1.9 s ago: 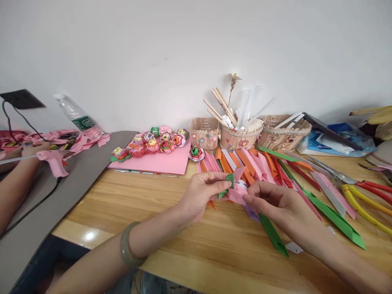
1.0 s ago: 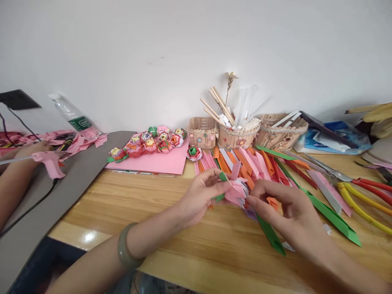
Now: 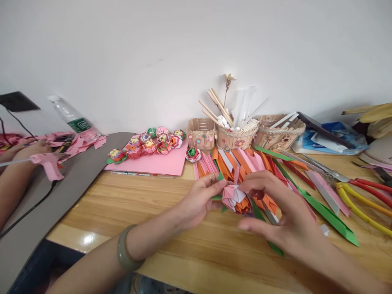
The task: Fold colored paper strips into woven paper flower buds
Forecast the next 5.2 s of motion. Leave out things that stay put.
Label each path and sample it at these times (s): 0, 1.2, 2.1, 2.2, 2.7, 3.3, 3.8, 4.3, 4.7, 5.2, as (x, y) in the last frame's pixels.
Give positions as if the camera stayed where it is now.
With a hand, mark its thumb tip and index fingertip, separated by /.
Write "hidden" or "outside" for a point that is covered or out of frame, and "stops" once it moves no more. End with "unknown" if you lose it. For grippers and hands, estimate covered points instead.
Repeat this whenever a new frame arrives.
pink, white and orange paper flower bud with green leaves: (236, 198) (236, 202) (234, 195) (236, 201) (243, 231) (245, 232) (235, 226) (235, 218) (233, 209) (230, 199)
left hand: (232, 181)/(229, 182) (233, 197)/(240, 194) (239, 201)/(239, 201) (239, 201)/(238, 202) (242, 206)/(238, 201) (241, 207)/(236, 200) (242, 205)/(234, 198) (231, 198)/(231, 200) (231, 180)/(236, 182) (233, 186)/(231, 186)
right hand: (235, 212)/(238, 194) (244, 198)/(240, 191) (249, 198)/(247, 200) (244, 200)/(248, 205) (242, 210)/(243, 208) (240, 208)/(244, 212) (235, 203)/(237, 213) (241, 202)/(236, 201) (245, 200)/(244, 202) (239, 192)/(241, 208)

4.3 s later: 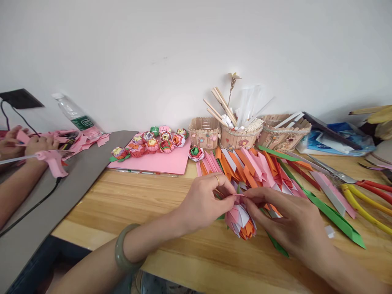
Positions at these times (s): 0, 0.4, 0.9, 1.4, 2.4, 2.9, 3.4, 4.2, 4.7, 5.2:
pink, white and orange paper flower bud with green leaves: (240, 217) (238, 209) (235, 199) (233, 193) (233, 193) (240, 187) (239, 192) (242, 202) (240, 204) (241, 217)
left hand: (235, 197)/(235, 200) (236, 179)/(240, 181) (238, 185)/(235, 185) (230, 176)/(224, 179) (219, 167)/(215, 173) (219, 171)/(227, 172) (236, 187)/(230, 184) (241, 196)/(239, 194) (241, 197)/(240, 191) (248, 204)/(236, 199)
right hand: (246, 202)/(241, 201) (250, 200)/(249, 202) (244, 192)/(246, 208) (240, 196)/(246, 209) (246, 192)/(247, 201) (245, 194)/(247, 181) (245, 204)/(244, 187) (249, 198)/(246, 200) (247, 199)/(245, 202) (244, 199)/(247, 204)

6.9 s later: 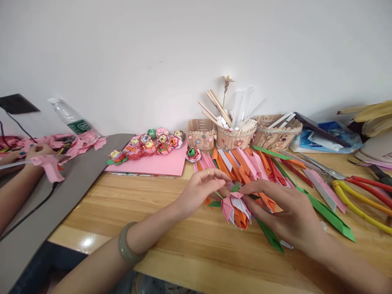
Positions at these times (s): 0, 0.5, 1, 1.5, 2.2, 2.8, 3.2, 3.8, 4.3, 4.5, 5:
pink, white and orange paper flower bud with green leaves: (236, 209) (233, 188) (229, 188) (229, 189) (235, 192) (238, 203) (240, 205) (236, 216) (236, 221) (237, 226) (237, 241)
left hand: (228, 184)/(232, 186) (229, 183)/(227, 186) (223, 180)/(223, 183) (223, 179)/(222, 182) (223, 173)/(219, 177) (227, 175)/(238, 185) (237, 193)/(241, 188) (238, 195)/(233, 194) (240, 200)/(232, 199) (241, 206)/(235, 201) (242, 219)/(237, 214)
right hand: (246, 198)/(240, 198) (245, 189)/(245, 193) (235, 192)/(241, 204) (239, 193)/(245, 205) (255, 176)/(249, 176) (244, 194)/(231, 185) (241, 194)/(235, 187) (241, 200)/(246, 203) (238, 204)/(238, 206) (238, 203)/(239, 208) (237, 215)/(244, 225)

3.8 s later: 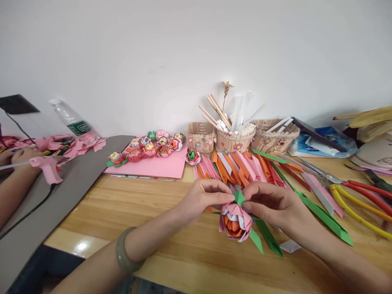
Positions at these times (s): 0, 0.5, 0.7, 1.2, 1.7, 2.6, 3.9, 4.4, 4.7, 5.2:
pink, white and orange paper flower bud with green leaves: (236, 220) (236, 225) (236, 229) (237, 245) (235, 233) (230, 221) (238, 206) (226, 192) stops
left hand: (238, 198)/(232, 198) (239, 204)/(232, 203) (240, 210)/(234, 204) (242, 222)/(236, 217) (241, 215)/(232, 208) (229, 204)/(231, 203) (244, 225)/(246, 191) (228, 204)/(233, 179) (239, 210)/(233, 181) (242, 211)/(231, 180)
right hand: (240, 204)/(246, 207) (238, 207)/(238, 210) (238, 207)/(238, 212) (237, 219)/(243, 229) (236, 210)/(237, 219) (236, 205)/(236, 216) (252, 204)/(242, 198) (236, 201)/(240, 211) (240, 198)/(244, 210) (238, 198)/(244, 211)

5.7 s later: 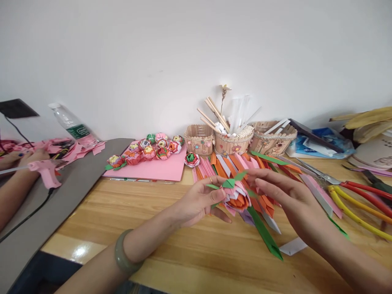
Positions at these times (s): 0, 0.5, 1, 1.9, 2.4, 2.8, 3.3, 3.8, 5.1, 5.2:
pink, white and orange paper flower bud with green leaves: (234, 196) (240, 216) (240, 215) (235, 217) (238, 225) (235, 224) (245, 224) (228, 194) (226, 188) (227, 189)
left hand: (230, 194)/(233, 188) (229, 184)/(240, 190) (236, 205)/(237, 199) (235, 201)/(229, 199) (236, 208)/(229, 203) (229, 205)/(226, 205) (248, 244)/(255, 205) (234, 206)/(230, 181) (224, 182)/(228, 179) (227, 186)/(228, 178)
right hand: (254, 181)/(243, 174) (241, 199)/(229, 188) (236, 203)/(229, 194) (237, 203)/(240, 206) (234, 203)/(236, 206) (242, 210)/(237, 210) (255, 215)/(243, 220) (238, 201)/(243, 213) (248, 184)/(246, 183) (245, 185)/(243, 183)

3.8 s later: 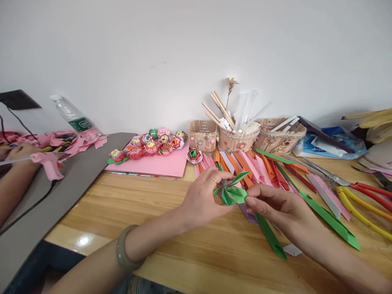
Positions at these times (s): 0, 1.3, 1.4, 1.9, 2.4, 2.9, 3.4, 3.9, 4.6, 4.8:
pink, white and orange paper flower bud with green leaves: (232, 192) (230, 186) (231, 187) (239, 213) (243, 225) (239, 212) (246, 218) (240, 222) (243, 215) (242, 210)
left hand: (239, 204)/(235, 179) (230, 179)/(232, 176) (233, 184)/(233, 176) (232, 198)/(239, 186) (235, 208)/(245, 194) (240, 196)/(244, 196) (245, 205)/(240, 202) (241, 202)/(234, 197) (249, 219)/(251, 204) (247, 226)/(248, 196)
right hand: (244, 199)/(248, 212) (254, 183)/(251, 181) (251, 183)/(249, 181) (253, 185)/(243, 171) (253, 206)/(239, 202) (246, 203)/(237, 194) (243, 203)/(243, 204) (240, 202)/(238, 201) (256, 204)/(247, 207) (255, 203)/(244, 202)

